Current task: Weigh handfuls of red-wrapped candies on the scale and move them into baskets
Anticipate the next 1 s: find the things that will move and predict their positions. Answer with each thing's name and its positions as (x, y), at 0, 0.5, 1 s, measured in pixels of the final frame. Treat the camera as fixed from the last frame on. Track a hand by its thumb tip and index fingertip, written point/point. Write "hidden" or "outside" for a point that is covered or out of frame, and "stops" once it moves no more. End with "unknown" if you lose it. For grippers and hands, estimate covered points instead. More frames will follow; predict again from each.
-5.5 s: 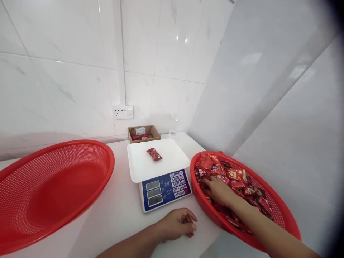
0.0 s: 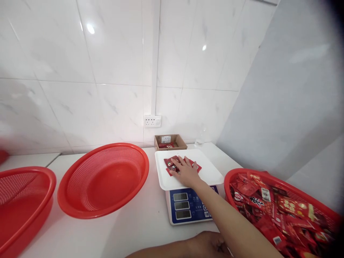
left hand: outside outside/(238, 257) outside/(234, 251)
right hand: (171, 170)/(172, 160) (196, 164)/(194, 159) (232, 242)/(229, 238)

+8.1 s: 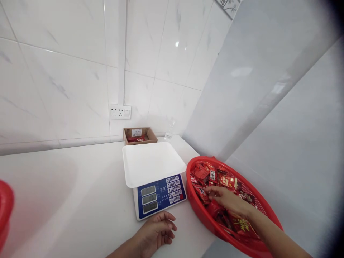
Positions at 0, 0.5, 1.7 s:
right hand: (211, 195)/(203, 191) (213, 194)/(205, 181) unknown

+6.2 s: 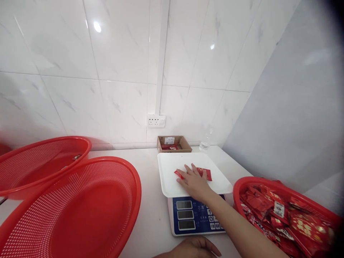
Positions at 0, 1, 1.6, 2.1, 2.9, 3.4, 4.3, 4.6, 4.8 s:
red-wrapped candy: hidden hidden hidden hidden (311, 229) (225, 185) (199, 176) (204, 175) (204, 175)
right hand: (178, 179)/(177, 171) (276, 238)/(265, 221) (270, 251)/(261, 221) unknown

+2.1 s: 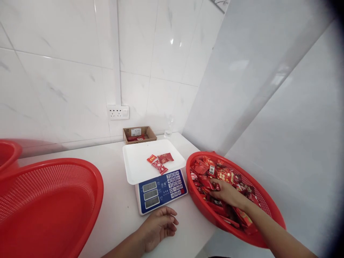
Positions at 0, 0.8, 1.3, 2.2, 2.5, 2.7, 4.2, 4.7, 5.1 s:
red-wrapped candy: hidden (225, 176) (180, 163) (162, 160) (165, 159) (165, 159) (165, 159) hidden hidden

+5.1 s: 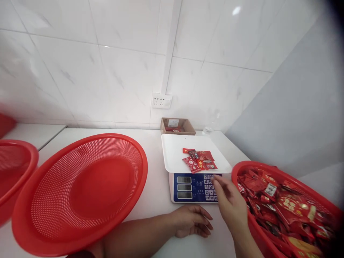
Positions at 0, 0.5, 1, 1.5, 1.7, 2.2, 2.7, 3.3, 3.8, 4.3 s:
bunch of red and orange candies: (193, 161) (193, 161) (193, 161) (193, 161) (193, 161) (198, 156) (187, 147) (117, 186) (105, 199) (90, 213)
left hand: (211, 223)/(209, 217) (216, 230)/(213, 224) (211, 243)/(216, 238) (213, 184)/(211, 168) (217, 174)/(205, 152) (212, 165)/(200, 154) (194, 155)/(189, 150) (143, 173)/(138, 165) (207, 177)/(199, 151) (224, 167)/(215, 157)
right hand: (213, 181)/(210, 176) (210, 211)/(206, 210) (213, 217)/(207, 212) stops

